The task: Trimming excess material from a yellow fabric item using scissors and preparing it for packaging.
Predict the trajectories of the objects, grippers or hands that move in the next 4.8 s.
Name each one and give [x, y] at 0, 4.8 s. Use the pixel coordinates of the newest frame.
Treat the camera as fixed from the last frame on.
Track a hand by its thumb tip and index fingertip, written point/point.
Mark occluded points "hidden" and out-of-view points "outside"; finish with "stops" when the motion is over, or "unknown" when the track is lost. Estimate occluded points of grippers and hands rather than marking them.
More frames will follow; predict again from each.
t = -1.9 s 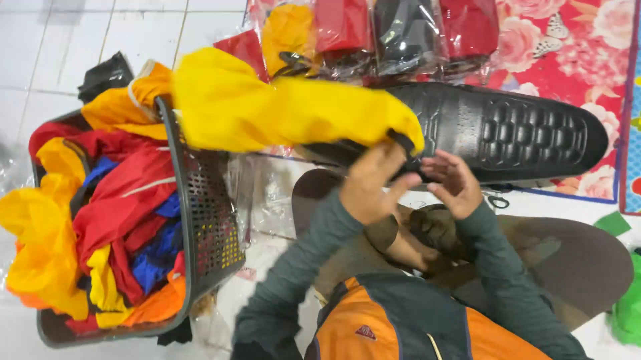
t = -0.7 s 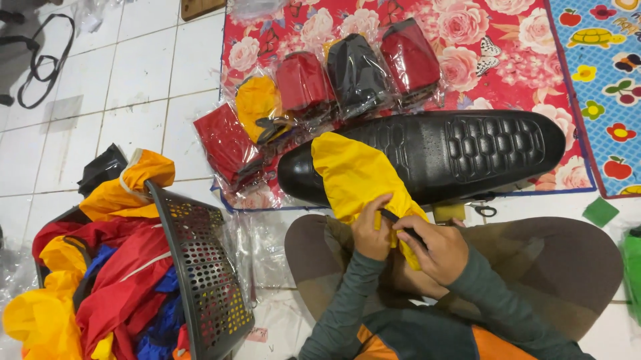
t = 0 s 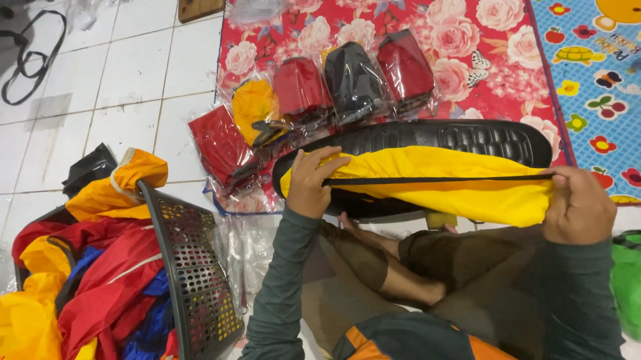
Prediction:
yellow fabric cover with black elastic trim: [431, 182] [421, 160]
left hand: [315, 184]/[344, 157] [391, 168]/[394, 159]
right hand: [562, 174]/[551, 169] [491, 91]/[489, 83]

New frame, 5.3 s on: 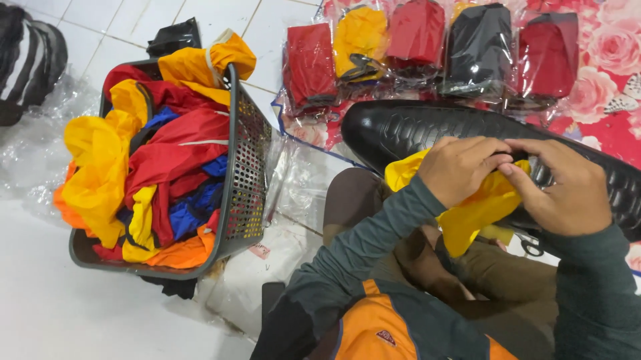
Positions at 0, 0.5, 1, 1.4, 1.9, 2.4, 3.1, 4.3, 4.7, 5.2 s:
yellow fabric cover with black elastic trim: [466, 200] [501, 192] [480, 196] [498, 190] [498, 184] [496, 170] [494, 189] [495, 170] stops
left hand: [504, 159]/[505, 155] [498, 157]/[504, 142] [484, 158]/[497, 128] [492, 161]/[510, 126] [501, 157]/[503, 114] [495, 161]/[499, 122] [502, 159]/[500, 135] [499, 153]/[496, 134] [502, 153]/[500, 135] [498, 156]/[493, 129]
right hand: [504, 165]/[511, 144] [545, 144]/[546, 131] [525, 153]/[521, 126] [549, 150]/[531, 141] [555, 148]/[543, 133] [537, 155]/[541, 145] [526, 160]/[531, 153] [522, 155]/[535, 144] [551, 152]/[539, 157] [534, 147]/[534, 149]

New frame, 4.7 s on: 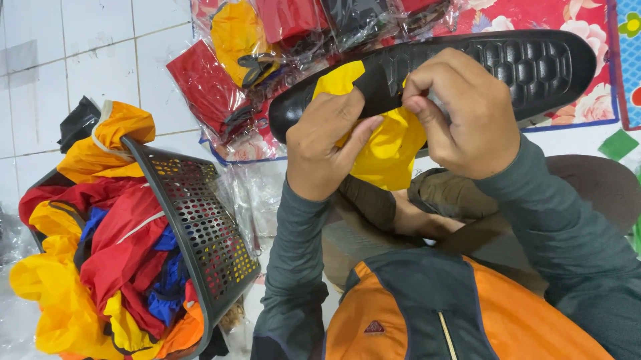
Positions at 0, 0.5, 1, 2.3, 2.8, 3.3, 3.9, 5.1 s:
yellow fabric cover with black elastic trim: [381, 135] [384, 134] [313, 120] [450, 143] [423, 109] [423, 136] [400, 126] [395, 119]
black-handled scissors: hidden hidden [499, 145] [519, 146] [570, 125] outside [458, 129] [451, 127]
left hand: [376, 118]/[367, 100] [378, 119]/[361, 94] [209, 148]/[185, 115] [396, 140]/[380, 124] [404, 120]/[392, 98] [402, 129]/[399, 107] [404, 136]/[400, 112] [405, 138]/[399, 116]
right hand: [412, 99]/[413, 102] [401, 97]/[405, 97] outside [557, 194]/[555, 183] unknown

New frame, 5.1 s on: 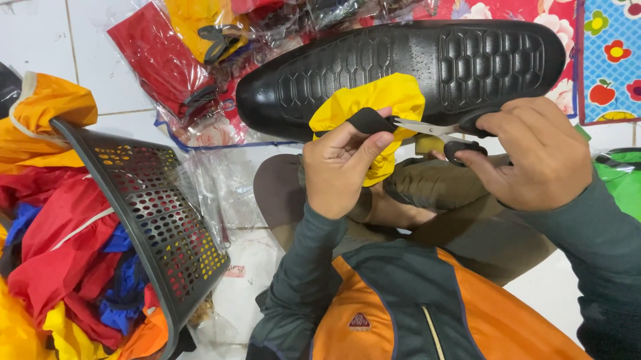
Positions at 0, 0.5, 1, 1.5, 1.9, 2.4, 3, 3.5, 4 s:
yellow fabric cover with black elastic trim: [379, 115] [386, 121] [383, 119] [367, 109] [374, 113] [361, 112] [365, 115] [357, 118] [366, 123]
black-handled scissors: [444, 132] [487, 113] [459, 121] [441, 128] [438, 130] [438, 129] [440, 131] [438, 133] [453, 121]
left hand: [389, 137]/[383, 112] [380, 135]/[374, 106] [368, 128]/[359, 111] [362, 135]/[355, 133] [360, 136]/[356, 134] [364, 137]/[357, 133] [353, 143]/[358, 134] [350, 148]/[364, 143] [357, 160]/[377, 150]
right hand: [456, 148]/[484, 125] [486, 135]/[524, 103] [475, 151]/[505, 94] [464, 161]/[486, 109] [457, 160]/[488, 121] [454, 156]/[489, 122] [458, 158]/[491, 124] [457, 155]/[486, 121] [458, 148]/[486, 122]

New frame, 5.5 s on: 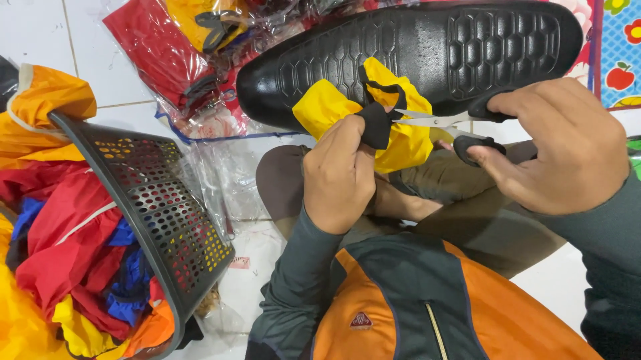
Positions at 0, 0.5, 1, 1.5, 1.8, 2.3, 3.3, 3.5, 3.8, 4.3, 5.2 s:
yellow fabric cover with black elastic trim: [376, 115] [385, 116] [376, 109] [386, 124] [389, 128] [383, 104] [388, 123] [396, 131] [404, 142] [413, 126] [394, 128]
black-handled scissors: [444, 122] [478, 101] [484, 87] [529, 42] [513, 46] [489, 54] stops
left hand: [367, 143]/[367, 127] [360, 136]/[362, 116] [371, 116]/[354, 95] [343, 106]/[334, 94] [345, 110]/[340, 94] [361, 107]/[356, 78] [371, 105]/[359, 83] [380, 101]/[367, 80] [402, 107]/[378, 63] [406, 133]/[386, 90] [401, 117]/[401, 107]
right hand: [471, 140]/[496, 109] [482, 126]/[521, 93] [487, 118]/[522, 78] [517, 38]/[531, 44] [503, 48]/[525, 51] [497, 6]/outside [422, 98]/[405, 90] [430, 87]/[409, 84] [413, 102]/[421, 85] [439, 75]/[449, 67] [438, 83]/[441, 81]

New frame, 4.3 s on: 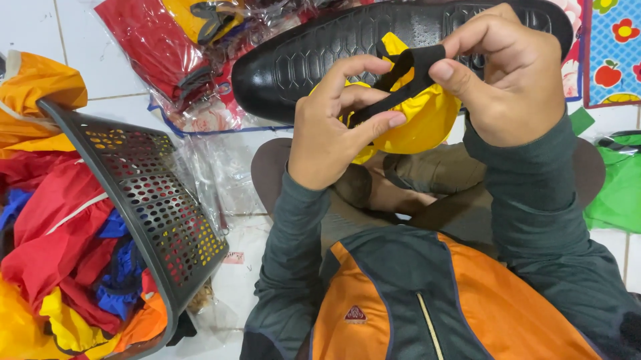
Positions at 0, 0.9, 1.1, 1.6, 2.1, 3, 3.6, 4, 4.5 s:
yellow fabric cover with black elastic trim: [411, 110] [392, 112] [392, 115] [383, 118] [386, 119] [381, 120] [380, 116] [368, 109] [360, 105]
black-handled scissors: [486, 39] [486, 39] [486, 39] [486, 39] [486, 39] [482, 41] [470, 54] [455, 104] [430, 114]
left hand: [404, 115]/[385, 71] [399, 100]/[399, 91] [396, 99]/[396, 90] [399, 112]/[390, 120] [400, 106]/[400, 102] [369, 106]/[368, 98] [361, 105]/[360, 98] [364, 102]/[366, 95] [374, 108]/[382, 108]
right hand: [437, 59]/[446, 51] [436, 66]/[439, 65] [425, 75]/[425, 77] [411, 92]/[413, 96] [465, 38]/[468, 37] [479, 60]/[497, 46] [474, 68]/[490, 55] [453, 122]/[473, 90] [440, 139]/[460, 106]

